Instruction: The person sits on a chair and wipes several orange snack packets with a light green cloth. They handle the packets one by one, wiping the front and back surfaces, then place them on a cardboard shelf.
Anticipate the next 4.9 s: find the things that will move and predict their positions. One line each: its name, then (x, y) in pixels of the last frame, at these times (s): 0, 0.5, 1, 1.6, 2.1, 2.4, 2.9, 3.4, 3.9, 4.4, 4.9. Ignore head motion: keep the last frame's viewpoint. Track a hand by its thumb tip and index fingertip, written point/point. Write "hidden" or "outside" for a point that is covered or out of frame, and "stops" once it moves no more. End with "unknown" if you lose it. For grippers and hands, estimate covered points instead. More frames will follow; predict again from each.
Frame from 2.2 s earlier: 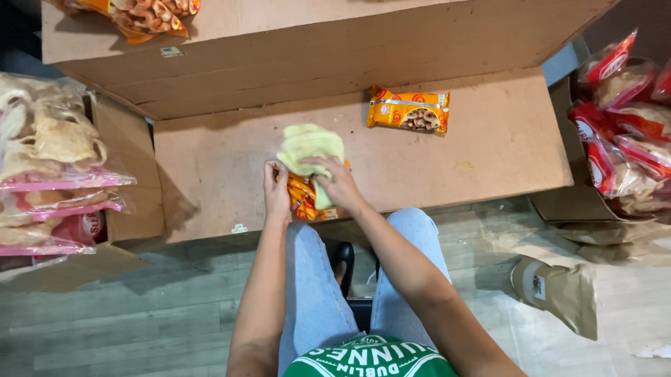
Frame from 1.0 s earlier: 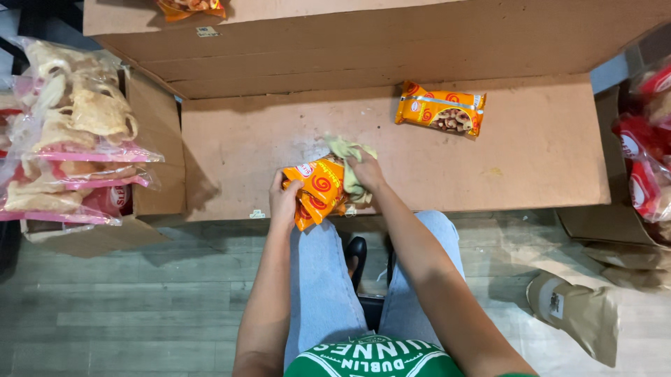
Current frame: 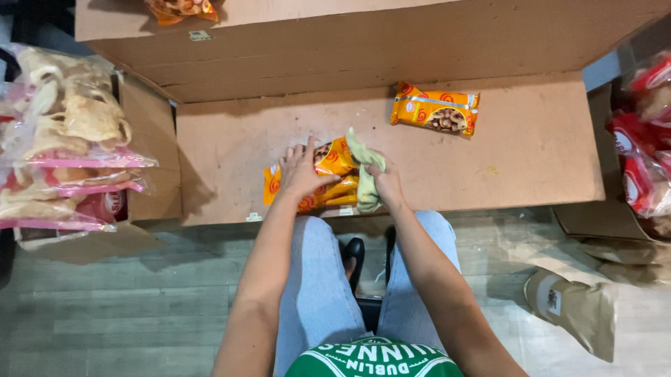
light green cloth: (366, 170) (367, 168) (347, 185) (367, 182) (353, 186) (355, 179) (376, 167) (354, 165) (381, 176) (370, 147) (399, 174)
bunch of orange snack packets: (320, 178) (311, 180) (305, 178) (305, 183) (299, 184) (298, 184) (317, 171) (318, 173) (339, 173) (353, 181) (363, 176)
left hand: (348, 184)/(318, 133) (342, 173)/(316, 147) (335, 171)/(310, 148) (348, 180)/(333, 141) (344, 175)/(327, 141) (342, 175)/(327, 142) (349, 202)/(358, 173) (355, 206)/(374, 194) (346, 175)/(305, 150) (369, 192)/(336, 153) (366, 187)/(343, 156)
right hand: (361, 163)/(363, 144) (344, 188)/(335, 180) (343, 217)/(321, 203) (362, 193)/(368, 169) (339, 189)/(328, 181) (337, 181)/(332, 178) (367, 153)/(365, 157) (342, 153)/(343, 136) (377, 163)/(377, 155) (355, 171)/(342, 148) (394, 164)/(401, 150)

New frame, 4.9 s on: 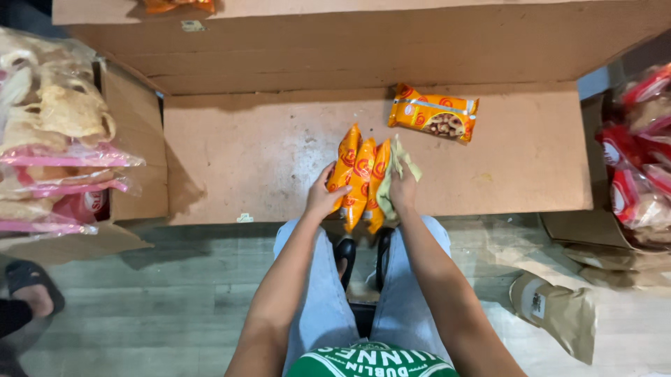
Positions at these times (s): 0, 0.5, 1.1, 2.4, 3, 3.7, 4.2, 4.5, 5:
light green cloth: (396, 176) (395, 156) (336, 172) (441, 143) stops
bunch of orange snack packets: (361, 178) (354, 180) (380, 173) (368, 164) (365, 165) (380, 168) (362, 173) outside outside
left hand: (363, 190)/(340, 156) (381, 206)/(367, 171) (333, 183)/(310, 166) (364, 183)/(332, 164) (338, 174)/(325, 155) (350, 160)/(345, 157) (363, 204)/(348, 176) (338, 31)/outside outside
right hand: (391, 165)/(398, 150) (381, 174)/(375, 151) (325, 206)/(318, 184) (436, 148)/(456, 119) (374, 184)/(390, 171) (363, 176)/(414, 160) (365, 202)/(393, 156) (339, 38)/outside outside

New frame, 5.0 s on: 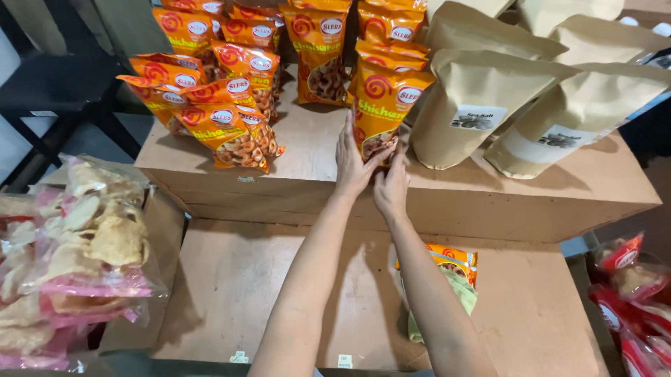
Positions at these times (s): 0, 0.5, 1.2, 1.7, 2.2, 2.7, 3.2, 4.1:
light green cloth: (449, 296) (449, 296) (435, 295) (440, 296) (443, 298) (452, 299) (389, 271) (366, 272)
single orange snack packet: (446, 262) (446, 262) (446, 262) (445, 255) (387, 265) (384, 269) (402, 270) (392, 276)
left hand: (403, 146)/(350, 97) (407, 146)/(353, 96) (386, 145)/(352, 113) (416, 239)/(406, 238) (358, 274)/(357, 273) (353, 270)/(354, 268) (372, 283)/(374, 280) (353, 276)/(353, 269)
right hand: (379, 171)/(402, 135) (386, 159)/(411, 131) (410, 304)/(436, 297) (426, 304)/(441, 286) (425, 305)/(441, 287) (460, 304)/(476, 301) (374, 285)/(373, 267) (354, 274)/(355, 259)

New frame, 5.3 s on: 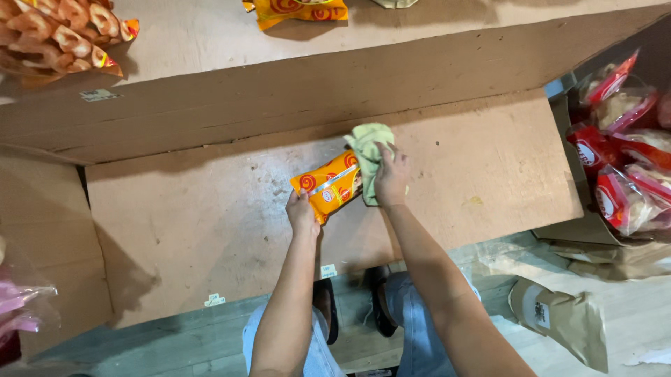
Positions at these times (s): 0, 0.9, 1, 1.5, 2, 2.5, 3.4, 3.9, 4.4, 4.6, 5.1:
light green cloth: (371, 157) (391, 139) (360, 141) (354, 155) (333, 158) (402, 153) (343, 169) (392, 142) (327, 152) (358, 152) (406, 128)
single orange snack packet: (335, 183) (344, 162) (348, 167) (345, 171) (357, 167) (349, 179) (333, 217) (342, 184) (329, 207) (336, 203) (333, 184)
left hand: (303, 188)/(304, 182) (326, 186)/(302, 179) (332, 188)/(320, 178) (321, 196)/(318, 180) (323, 187)/(320, 171) (306, 186)/(300, 174) (357, 219)/(324, 182) (355, 191)/(322, 152) (339, 195)/(339, 173) (339, 218)/(343, 179) (321, 187)/(347, 174)
right hand: (382, 159)/(372, 137) (401, 131)/(417, 112) (372, 133)/(378, 140) (357, 160)/(335, 149) (326, 152)/(323, 162) (413, 156)/(400, 132) (353, 178)/(327, 169) (399, 145)/(405, 121) (352, 161)/(325, 155) (379, 157)/(359, 133) (427, 138)/(425, 112)

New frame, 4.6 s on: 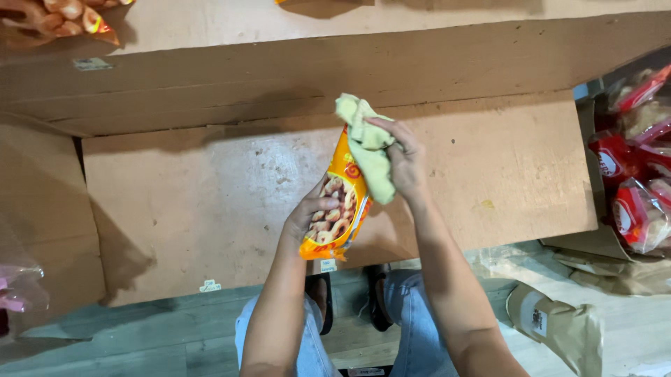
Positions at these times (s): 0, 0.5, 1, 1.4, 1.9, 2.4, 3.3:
light green cloth: (367, 145) (421, 122) (304, 175) (321, 164) (366, 143) (399, 113) (357, 170)
single orange snack packet: (340, 197) (338, 178) (298, 167) (326, 182) (332, 174) (330, 184) (338, 210)
left hand: (342, 214)/(349, 172) (325, 180)/(354, 168) (293, 163)/(322, 167) (323, 177)/(336, 185) (321, 159)/(346, 164) (343, 186)/(332, 163) (356, 207)/(350, 185)
right hand: (388, 152)/(370, 125) (442, 136)/(443, 107) (315, 201)/(288, 179) (335, 187)/(307, 166) (382, 128)/(360, 133) (399, 121)/(427, 97) (362, 185)/(355, 146)

